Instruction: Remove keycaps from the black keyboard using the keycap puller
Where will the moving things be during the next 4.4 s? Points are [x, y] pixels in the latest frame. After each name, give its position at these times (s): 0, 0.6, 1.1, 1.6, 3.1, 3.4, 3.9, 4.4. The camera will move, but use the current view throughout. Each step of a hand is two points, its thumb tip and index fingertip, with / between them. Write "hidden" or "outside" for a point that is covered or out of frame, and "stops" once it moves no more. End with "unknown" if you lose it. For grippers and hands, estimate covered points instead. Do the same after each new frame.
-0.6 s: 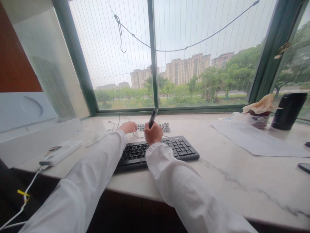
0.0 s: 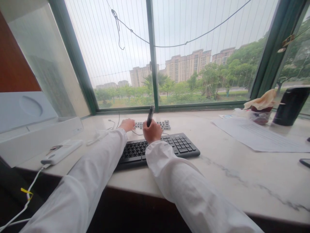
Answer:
dark gray keycap puller: [150, 116] [150, 116] [148, 116] [148, 117] [118, 137] [118, 136] [118, 136] [113, 138]
left hand: [135, 129]/[134, 127] [138, 128]/[137, 127] [138, 127]/[137, 126] [130, 120]/[129, 120] [111, 166]/[113, 158] [111, 165]/[113, 158] [111, 165]/[113, 159] [110, 162]/[112, 158]
right hand: [146, 121]/[147, 124] [145, 122]/[146, 125] [144, 123]/[145, 125] [143, 121]/[144, 125] [112, 147]/[116, 151] [112, 147]/[115, 150] [112, 147]/[115, 150] [107, 150]/[112, 153]

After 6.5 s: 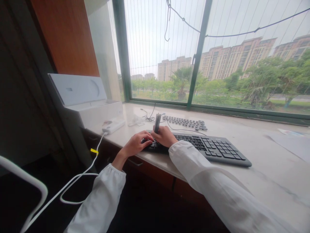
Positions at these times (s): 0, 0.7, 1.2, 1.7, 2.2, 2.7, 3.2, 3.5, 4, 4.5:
dark gray keycap puller: [157, 124] [160, 122] [155, 122] [155, 122] [152, 124] [151, 126] [149, 129] [150, 128] [150, 128] [156, 122]
right hand: [153, 133]/[158, 136] [155, 130]/[156, 138] [152, 131]/[156, 138] [151, 131]/[155, 139] [150, 133]/[150, 138] [148, 134]/[149, 134] [148, 136]/[149, 134] [148, 135]/[149, 134] [148, 135]/[150, 133] [153, 127]/[153, 128]

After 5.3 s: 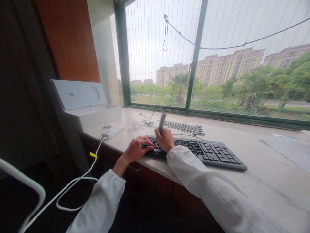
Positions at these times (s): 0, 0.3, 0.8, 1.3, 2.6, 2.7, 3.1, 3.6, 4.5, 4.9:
dark gray keycap puller: [162, 122] [161, 123] [156, 126] [155, 127] [205, 120] [204, 120] [202, 120] [202, 120] [199, 119] [199, 119]
small black keycap: hidden [150, 148] [145, 136] [145, 137] hidden hidden hidden hidden hidden hidden
left hand: [154, 148]/[154, 147] [153, 148]/[153, 146] [145, 137]/[144, 132] [146, 138]/[144, 132] [167, 123]/[170, 121] [164, 124]/[167, 122] [159, 129]/[160, 125] [164, 125]/[166, 123] stops
right hand: [157, 128]/[156, 136] [156, 129]/[156, 136] [149, 133]/[148, 140] [148, 134]/[148, 141] [196, 119]/[188, 121] [194, 119]/[187, 121] [192, 119]/[185, 121] [191, 119]/[185, 121] [190, 119]/[183, 121] [189, 119]/[182, 121]

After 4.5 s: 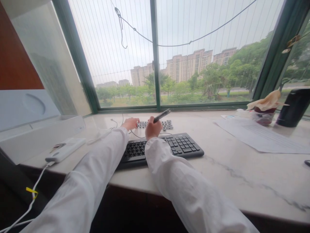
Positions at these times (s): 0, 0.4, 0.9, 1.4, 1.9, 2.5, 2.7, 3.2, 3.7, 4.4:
dark gray keycap puller: [161, 116] [161, 116] [162, 116] [167, 120] [174, 125] [177, 124] [182, 123] [184, 123] [191, 120] [167, 126]
left hand: [136, 128]/[139, 124] [137, 128]/[139, 124] [141, 118]/[140, 120] [162, 115]/[155, 128] [169, 133]/[161, 149] [170, 136]/[168, 153] [173, 143]/[163, 156] [182, 189]/[165, 183] [106, 151]/[105, 162] [103, 152]/[109, 156]

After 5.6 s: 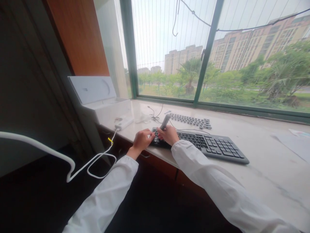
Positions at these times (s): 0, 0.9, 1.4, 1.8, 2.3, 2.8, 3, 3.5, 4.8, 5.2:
dark gray keycap puller: [165, 123] [165, 123] [163, 122] [166, 123] [162, 122] [160, 125] [161, 124] [156, 124] [156, 126] [157, 127]

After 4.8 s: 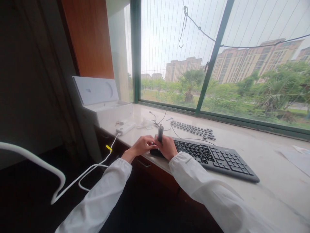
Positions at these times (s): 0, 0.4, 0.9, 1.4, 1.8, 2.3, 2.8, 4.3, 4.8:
dark gray keycap puller: [160, 134] [160, 135] [161, 133] [160, 134] [161, 130] [163, 131] [166, 130] [158, 132] [154, 135]

